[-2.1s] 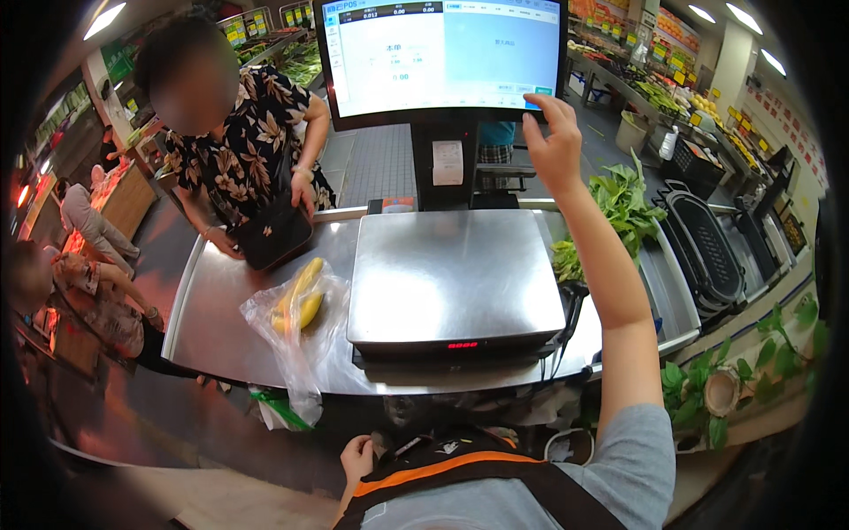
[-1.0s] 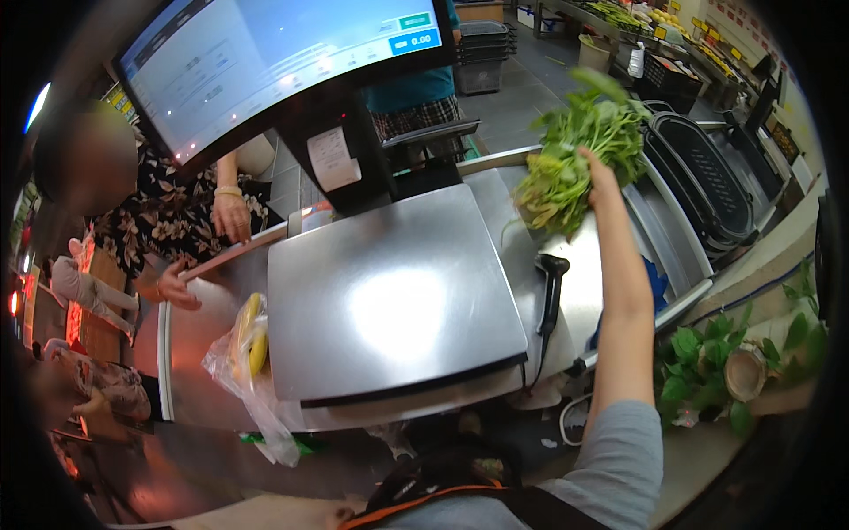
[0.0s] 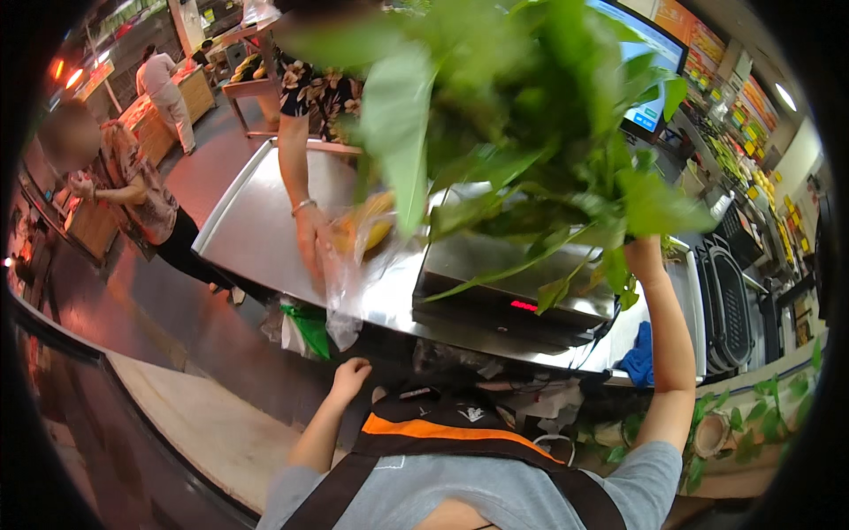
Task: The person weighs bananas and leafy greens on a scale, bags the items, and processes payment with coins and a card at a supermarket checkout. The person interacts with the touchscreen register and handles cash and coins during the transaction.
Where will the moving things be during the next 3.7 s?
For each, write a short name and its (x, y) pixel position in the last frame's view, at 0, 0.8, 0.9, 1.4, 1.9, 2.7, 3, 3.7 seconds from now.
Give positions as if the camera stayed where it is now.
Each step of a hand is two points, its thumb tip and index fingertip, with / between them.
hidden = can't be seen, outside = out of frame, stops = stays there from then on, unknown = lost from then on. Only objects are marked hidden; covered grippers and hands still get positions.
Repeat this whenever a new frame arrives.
bunch of leafy greens: (531, 139) (521, 210) (521, 210) (521, 210) (521, 210) (449, 188) (368, 143) (211, 188)
left hand: (369, 368)/(367, 364) (390, 386)/(386, 384) (388, 387)/(384, 385) (351, 423)/(348, 423) (356, 423)/(354, 422) (498, 311)/(489, 277) (397, 236)/(394, 210) (218, 252)/(235, 226)
right hand: (611, 232)/(619, 204) (635, 194)/(631, 173) (651, 152)/(651, 138) (647, 73)/(653, 56) (597, 196)/(595, 145) (552, 257)/(546, 203) (442, 289)/(456, 198) (576, 166)/(585, 150)

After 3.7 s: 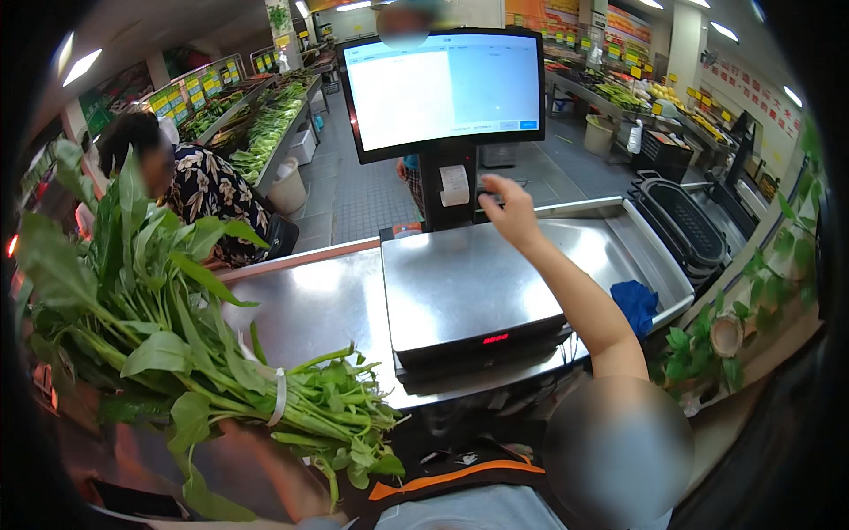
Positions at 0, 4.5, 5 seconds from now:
bunch of leafy greens: (179, 351) hidden (222, 372)
right hand: (482, 200)/(484, 181) (498, 141)/(505, 113) (481, 151)/(481, 128)

